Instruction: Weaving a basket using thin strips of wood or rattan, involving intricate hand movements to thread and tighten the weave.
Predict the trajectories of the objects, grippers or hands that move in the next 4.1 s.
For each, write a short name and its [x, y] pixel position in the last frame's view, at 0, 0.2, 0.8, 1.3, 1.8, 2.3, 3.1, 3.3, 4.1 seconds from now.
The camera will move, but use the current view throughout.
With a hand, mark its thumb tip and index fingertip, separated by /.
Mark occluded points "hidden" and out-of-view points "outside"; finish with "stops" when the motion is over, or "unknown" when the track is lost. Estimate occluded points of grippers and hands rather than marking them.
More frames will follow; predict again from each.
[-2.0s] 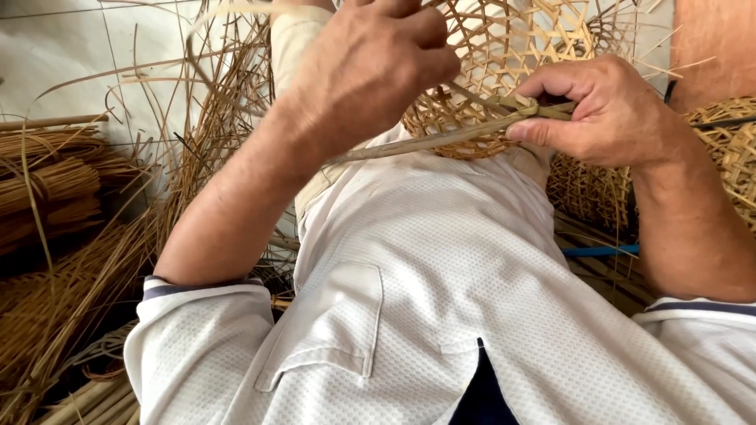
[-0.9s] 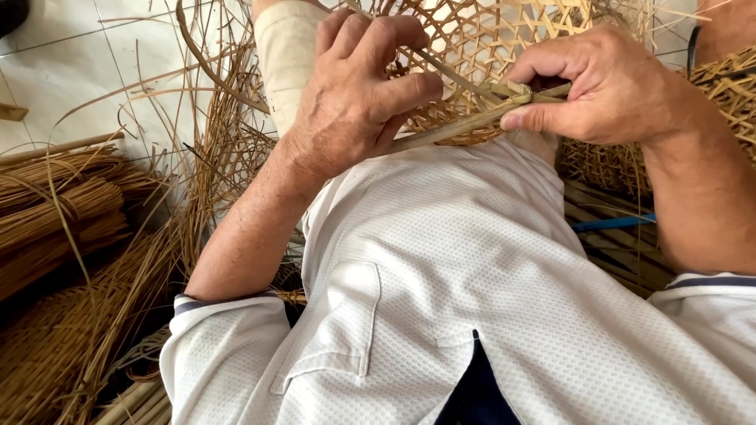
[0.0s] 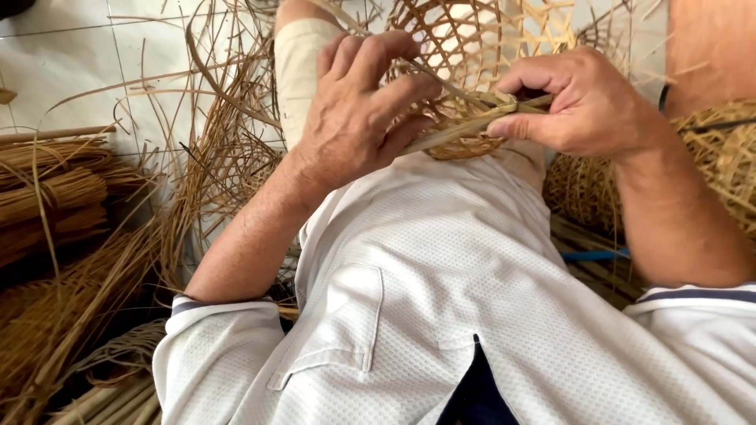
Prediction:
open-weave rattan basket: [478, 65] [447, 65] [396, 40] [395, 43] [396, 54] [396, 58] [392, 63] stops
long pale rattan strip: [198, 53] [205, 25] [147, 73] [159, 53] [172, 81] [173, 71] [232, 110] [232, 111] [185, 104]
left hand: [438, 116]/[437, 84] [427, 120]/[412, 88] [391, 107]/[383, 83] [394, 114]/[379, 100] [370, 103]/[352, 73] [378, 102]/[369, 98] [378, 119]/[362, 115] [398, 122]/[376, 95] [370, 117]/[355, 113]
right hand: [496, 136]/[499, 119] [474, 127]/[472, 105] [447, 105]/[433, 85] [434, 112]/[429, 95] [441, 104]/[429, 89] [439, 105]/[433, 89] [458, 118]/[427, 93] [455, 106]/[423, 93] [449, 115]/[419, 87]

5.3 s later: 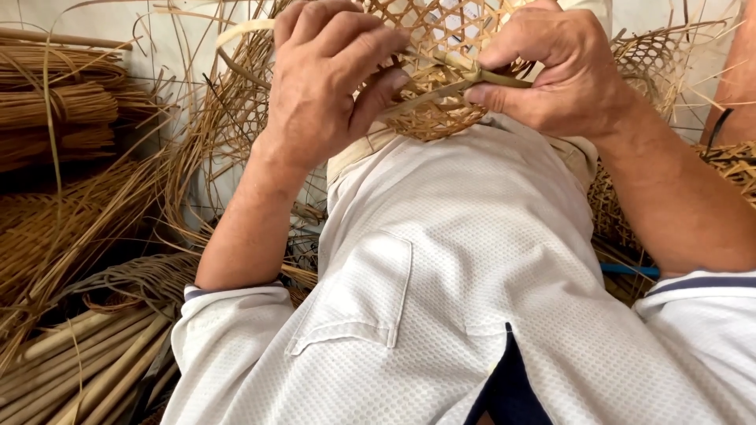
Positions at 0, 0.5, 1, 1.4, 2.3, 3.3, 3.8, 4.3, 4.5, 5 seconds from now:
open-weave rattan basket: [439, 50] [451, 44] [445, 43] [448, 44] [459, 52] [440, 61] [448, 63] [453, 75] [458, 75] [478, 77]
long pale rattan strip: [236, 31] [226, 22] [234, 108] [249, 116] [272, 110] [276, 121] [246, 114] [219, 67] [235, 86] [242, 77]
left hand: [418, 72]/[407, 38] [409, 49]/[406, 45] [416, 78]/[416, 53] [466, 103]/[445, 31] [457, 90]/[450, 37] [403, 92]/[403, 83] [417, 69]/[422, 58] [423, 48]/[423, 43] [424, 57]/[423, 52] [456, 40]/[458, 34]
right hand: [466, 102]/[486, 85] [468, 85]/[502, 70] [466, 95]/[506, 84] [480, 79]/[473, 58] [483, 81]/[500, 57] [509, 80]/[512, 38] [497, 99]/[497, 68] [500, 94]/[497, 46] [499, 82]/[516, 54] [523, 76]/[540, 55]

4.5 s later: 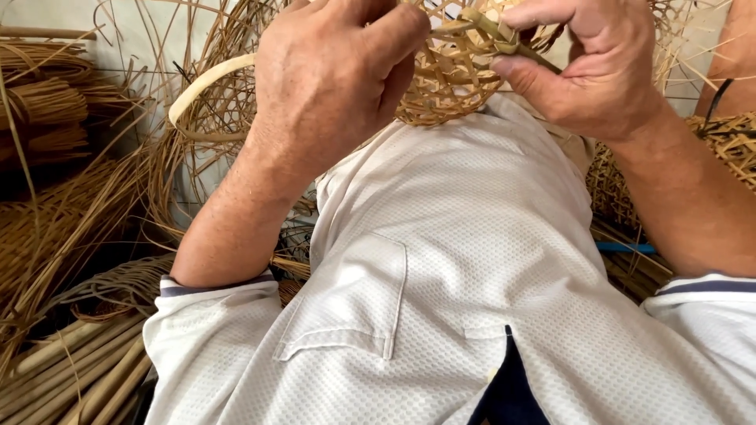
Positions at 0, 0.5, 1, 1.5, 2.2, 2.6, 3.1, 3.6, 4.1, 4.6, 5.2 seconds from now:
open-weave rattan basket: [446, 57] [468, 59] [463, 49] [464, 52] [455, 60] [465, 55] [456, 52] [461, 51] [473, 54] [466, 54] [462, 32]
long pale rattan strip: [207, 80] [214, 71] [197, 51] [205, 50] [188, 9] outside outside outside [244, 24] [242, 17] outside
left hand: [409, 39]/[407, 34] [443, 19]/[444, 12] unknown
right hand: [491, 63]/[508, 31] [516, 55]/[534, 31] [534, 16]/[554, 25] [528, 23]/[552, 28] [511, 31]/[527, 22] [509, 28]/outside [499, 41]/[505, 19] [497, 32]/[497, 8] [493, 34]/[498, 18] [494, 69]/[496, 42] [500, 87]/[494, 71]

